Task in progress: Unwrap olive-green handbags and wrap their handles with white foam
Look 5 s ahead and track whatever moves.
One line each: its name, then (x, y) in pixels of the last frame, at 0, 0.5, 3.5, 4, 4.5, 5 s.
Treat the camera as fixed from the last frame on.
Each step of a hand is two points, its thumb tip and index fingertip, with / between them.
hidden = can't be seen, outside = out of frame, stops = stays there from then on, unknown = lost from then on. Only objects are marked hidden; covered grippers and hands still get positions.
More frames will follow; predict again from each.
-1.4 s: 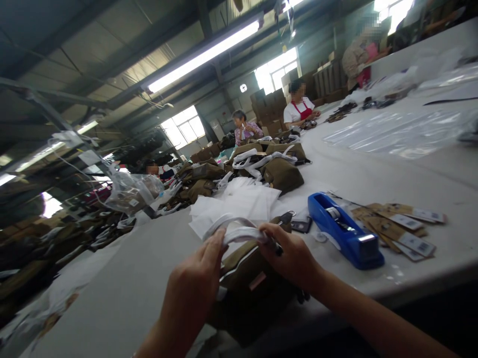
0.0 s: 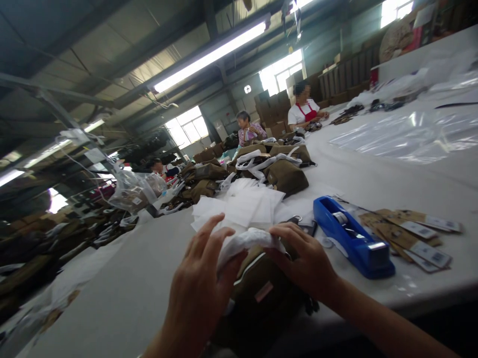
olive-green handbag: (258, 295) (255, 294) (164, 269) (200, 268) (241, 256) (243, 271)
white serrated plastic tie: hidden hidden hidden hidden (290, 231) (274, 226)
left hand: (244, 256)/(238, 237) (210, 215)/(209, 233) (131, 271)/(153, 270) (168, 236)/(178, 244) (236, 221)/(235, 230) (259, 231)/(251, 234)

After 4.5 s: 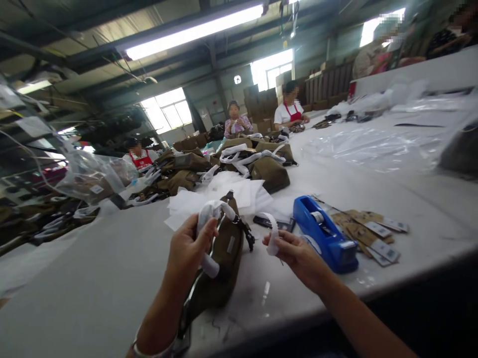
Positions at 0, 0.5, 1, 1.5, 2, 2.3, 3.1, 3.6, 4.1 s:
olive-green handbag: (220, 261) (222, 275) (225, 276) (229, 282) (225, 282) (225, 285) (237, 281) (233, 280) (238, 275)
white serrated plastic tie: (273, 231) (258, 226) (244, 242) (232, 225) (226, 228) (236, 239) (225, 230) (220, 232) (228, 259)
left hand: (217, 220)/(215, 230) (242, 232)/(233, 234) (236, 237)/(229, 237) (226, 242)/(222, 213) (204, 219)/(209, 229) (205, 222)/(211, 228) (211, 246)/(220, 229) (211, 239)/(206, 216) (214, 240)/(211, 212)
right hand: (274, 238)/(267, 234) (255, 240)/(250, 241) (254, 249)/(254, 258) (230, 235)/(228, 251) (231, 249)/(234, 251) (234, 251)/(225, 236) (222, 237)/(224, 247) (227, 240)/(217, 239) (269, 242)/(253, 237)

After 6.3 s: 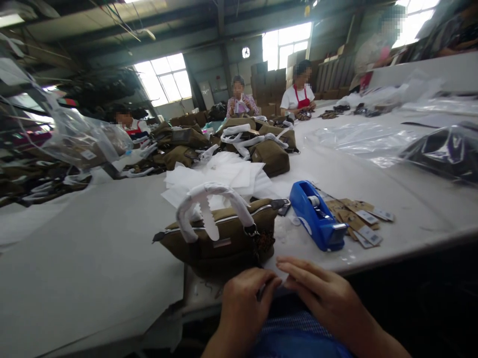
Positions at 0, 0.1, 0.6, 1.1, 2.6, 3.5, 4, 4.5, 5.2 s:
left hand: (273, 280)/(279, 283) (275, 280)/(279, 284) (249, 255)/(249, 245) (252, 249)/(247, 235) (246, 253)/(242, 234) (245, 255)/(239, 236) (244, 255)/(238, 236) (243, 255)/(238, 235) (245, 254)/(245, 240)
right hand: (296, 278)/(283, 264) (288, 282)/(274, 276) (275, 250)/(268, 248) (288, 238)/(279, 231) (277, 241)/(267, 237) (270, 243)/(265, 241) (271, 243)/(267, 242) (270, 240)/(267, 241) (264, 241)/(260, 241)

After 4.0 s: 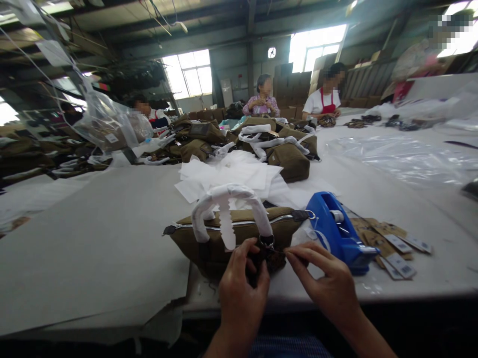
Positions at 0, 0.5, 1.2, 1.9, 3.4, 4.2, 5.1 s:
left hand: (257, 263)/(254, 241) (256, 263)/(254, 240) (260, 263)/(261, 248) (245, 247)/(243, 249) (282, 254)/(287, 255) (281, 253)/(285, 247) (278, 256)/(284, 254)
right hand: (290, 256)/(286, 254) (289, 253)/(285, 252) (283, 252)/(279, 252) (311, 250)/(307, 247) (313, 250)/(307, 241) (291, 251)/(288, 245) (284, 253)/(282, 256)

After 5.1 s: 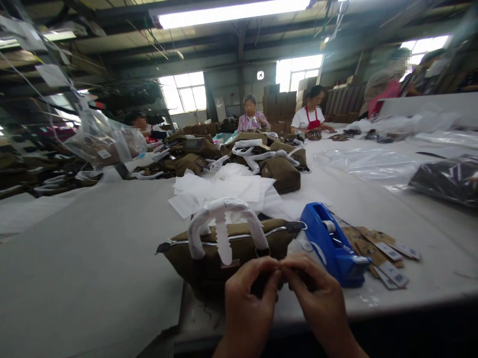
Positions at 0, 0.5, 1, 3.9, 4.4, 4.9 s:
olive-green handbag: (226, 257) (225, 257) (225, 254) hidden (233, 231) (232, 226)
right hand: (281, 268)/(279, 271) (285, 273)/(283, 276) (282, 272)/(282, 274) (290, 280)/(290, 294) (270, 195)/(267, 201) (295, 173)/(297, 168)

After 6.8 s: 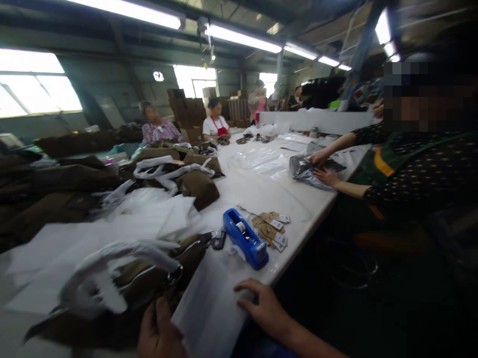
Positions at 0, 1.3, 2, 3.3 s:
olive-green handbag: hidden (144, 299) (134, 308) (129, 308)
white foam sheet: (209, 308) (213, 347) (212, 340) (196, 345)
right hand: (239, 304)/(233, 292) (236, 318)/(237, 278) (211, 312)/(206, 316) (185, 313)/(182, 298)

